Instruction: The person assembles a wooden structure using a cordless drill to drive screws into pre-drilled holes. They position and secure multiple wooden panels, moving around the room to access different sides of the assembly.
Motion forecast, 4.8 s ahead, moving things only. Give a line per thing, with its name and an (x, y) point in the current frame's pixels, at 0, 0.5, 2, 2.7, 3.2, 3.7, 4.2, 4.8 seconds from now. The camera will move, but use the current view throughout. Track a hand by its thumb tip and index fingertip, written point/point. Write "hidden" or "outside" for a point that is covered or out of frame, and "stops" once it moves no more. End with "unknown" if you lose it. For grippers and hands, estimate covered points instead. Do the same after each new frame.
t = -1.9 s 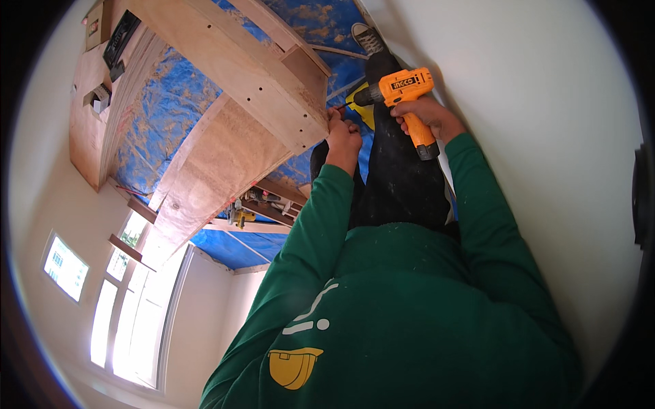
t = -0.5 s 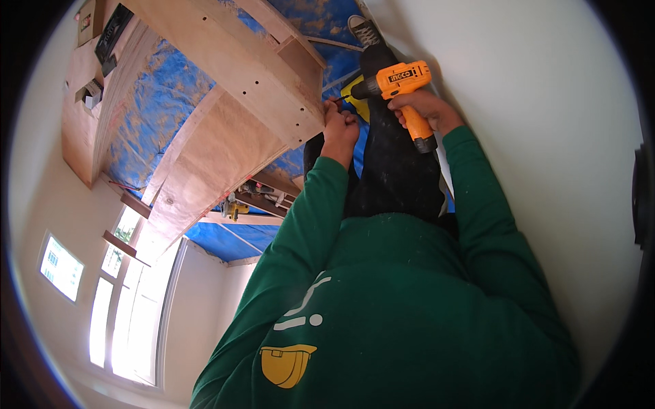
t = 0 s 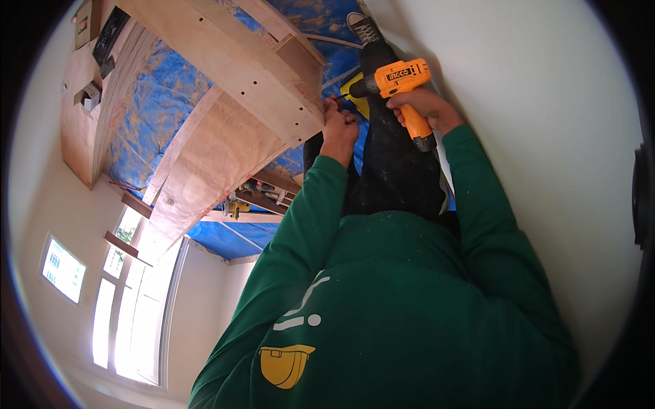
orange cordless drill: (401, 80) (399, 79) (394, 77) (390, 73) (390, 71) (392, 75) stops
left hand: (324, 97)/(331, 98) (325, 98)/(331, 99) (351, 115)/(358, 121) (233, 59)/(225, 74) (232, 59)/(224, 73) (236, 59)/(231, 75) (241, 60)/(236, 76) (241, 61)/(235, 76)
right hand: (388, 104)/(388, 102) (388, 104)/(388, 101) (384, 103)/(384, 102) (378, 100)/(376, 95) (376, 98)/(376, 96) (382, 99)/(382, 98) (386, 99)/(386, 99) (387, 100)/(388, 99)

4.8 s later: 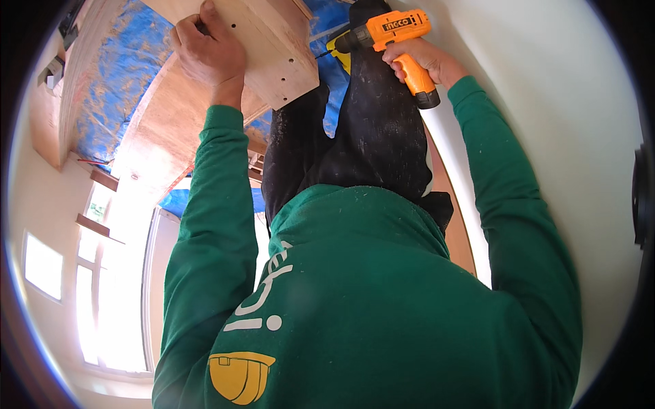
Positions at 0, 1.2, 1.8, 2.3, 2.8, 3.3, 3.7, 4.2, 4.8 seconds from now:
orange cordless drill: (397, 33) (405, 30) (398, 23) (380, 10) outside outside outside outside outside
black screw: hidden hidden hidden hidden hidden hidden outside outside (277, 1)
handful of black screws: (203, 28) hidden hidden hidden (318, 35) (288, 1) outside hidden hidden
left hand: (216, 2)/(207, 21) (218, 33)/(220, 45) (327, 71)/(337, 83) (342, 32)/(344, 46) (310, 8)/(325, 20) outside outside outside (265, 8)/(263, 10)
right hand: (384, 57)/(384, 56) (387, 55)/(385, 50) (359, 62)/(362, 45) (352, 43)/(348, 28) (357, 18)/(357, 4) outside outside (339, 17)/(343, 16) (358, 12)/(361, 12)

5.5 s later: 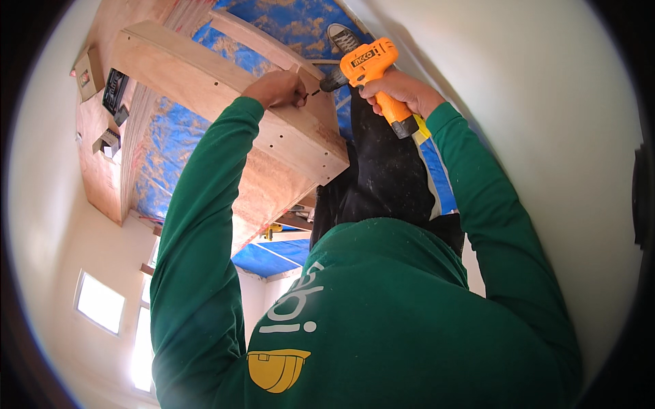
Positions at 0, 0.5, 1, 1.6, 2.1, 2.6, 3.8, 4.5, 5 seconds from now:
left hand: (297, 102)/(298, 101) (298, 102)/(299, 103) (298, 102)/(299, 102) (303, 103)/(301, 101) (302, 102)/(302, 101) (301, 102)/(301, 102) (269, 92)/(267, 87) (269, 91)/(266, 84) (265, 87)/(261, 81)

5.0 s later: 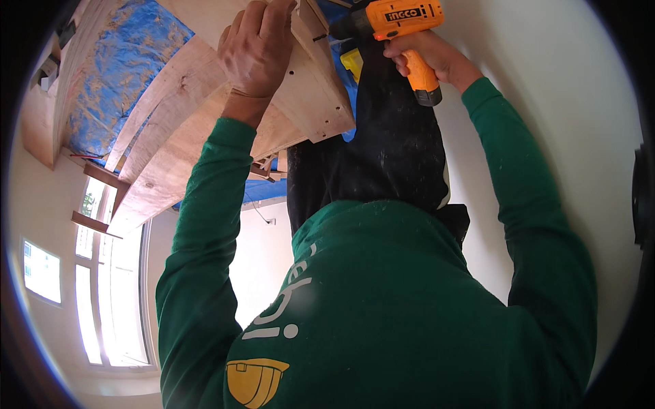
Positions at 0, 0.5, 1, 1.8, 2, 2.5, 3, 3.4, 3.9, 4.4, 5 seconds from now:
orange cordless drill: (402, 22) (435, 41) (437, 83) (420, 99) (419, 95) (428, 92) (439, 83) (433, 75) (436, 79) (434, 90) (432, 76)
black screw: hidden hidden hidden hidden hidden hidden (368, 135) (365, 100) (361, 64) (336, 52) (337, 42)
handful of black screws: hidden hidden hidden hidden hidden (352, 124) (336, 122) (335, 82) (333, 39) (312, 34) (316, 10)
left hand: (288, 3)/outside (259, 47)/(254, 44) (301, 96)/(317, 79) (365, 119)/(363, 110) (368, 122)/(367, 114) (363, 111)/(372, 103) (345, 102)/(351, 95) (377, 90)/(372, 76) (338, 52)/(337, 47) (313, 45)/(313, 40) (323, 26)/(322, 26)
right hand: (386, 52)/(386, 49) (405, 62)/(401, 56) (409, 101)/(407, 91) (380, 124)/(381, 106) (382, 124)/(383, 106) (392, 116)/(393, 98) (400, 102)/(403, 82) (394, 95)/(396, 79) (405, 99)/(406, 91) (413, 111)/(407, 100) (411, 97)/(402, 87)

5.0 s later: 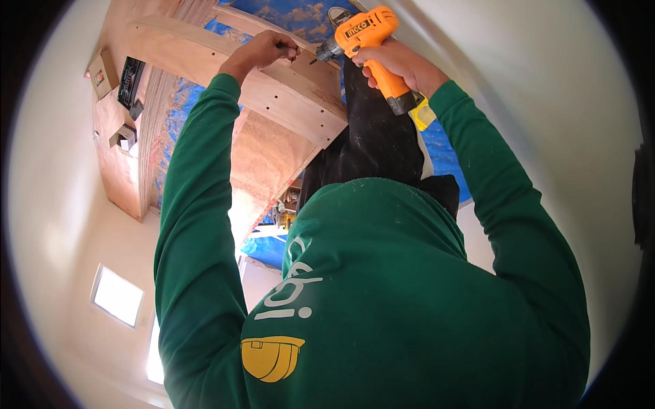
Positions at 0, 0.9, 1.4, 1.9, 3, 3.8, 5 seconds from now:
orange cordless drill: (365, 37) (360, 29) (358, 28) (353, 24) (345, 23) (347, 23) (338, 27)
black screw: (294, 57) (300, 72) (300, 68) (300, 67) (294, 76) (294, 76) hidden
handful of black screws: (281, 46) (291, 65) (291, 66) hidden hidden hidden hidden
left hand: (292, 55)/(294, 55) (298, 73)/(300, 72) (297, 74)/(300, 73) (298, 76)/(298, 76) (265, 50)/(267, 42) (272, 51)/(272, 35) (269, 44)/(264, 30)
right hand: (356, 61)/(356, 61) (352, 53)/(354, 55) (351, 52)/(355, 57) (347, 52)/(350, 53) (345, 55)/(348, 53) (348, 50)/(353, 50) (341, 58)/(341, 54)

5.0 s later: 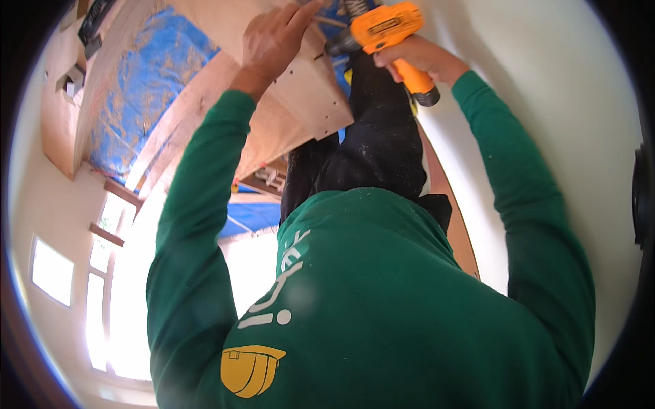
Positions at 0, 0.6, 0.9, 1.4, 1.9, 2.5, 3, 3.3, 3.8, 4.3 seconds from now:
orange cordless drill: (386, 32) (432, 87) (423, 96) (417, 97) (418, 97) (415, 90) (411, 87) (411, 87) (406, 77) (403, 72)
black screw: hidden (321, 97) (357, 58) (311, 58) (320, 60) (324, 78) (333, 72) (333, 75) stops
handful of black screws: hidden (313, 98) (316, 73) (319, 43) (313, 50) hidden hidden hidden hidden hidden
left hand: (310, 17)/(316, 1) (322, 73)/(329, 70) (352, 53)/(349, 51) (315, 52)/(319, 51) (310, 55)/(311, 55) (323, 74)/(322, 74) (324, 77)/(323, 76) (324, 77)/(323, 77) (327, 82)/(326, 83) (329, 84)/(325, 81)
right hand: (378, 64)/(373, 56) (410, 101)/(409, 96) (402, 113)/(402, 107) (396, 109)/(396, 105) (397, 110)/(396, 105) (394, 107)/(394, 101) (394, 106)/(392, 101) (395, 107)/(392, 102) (393, 103)/(390, 96) (390, 97)/(387, 92)

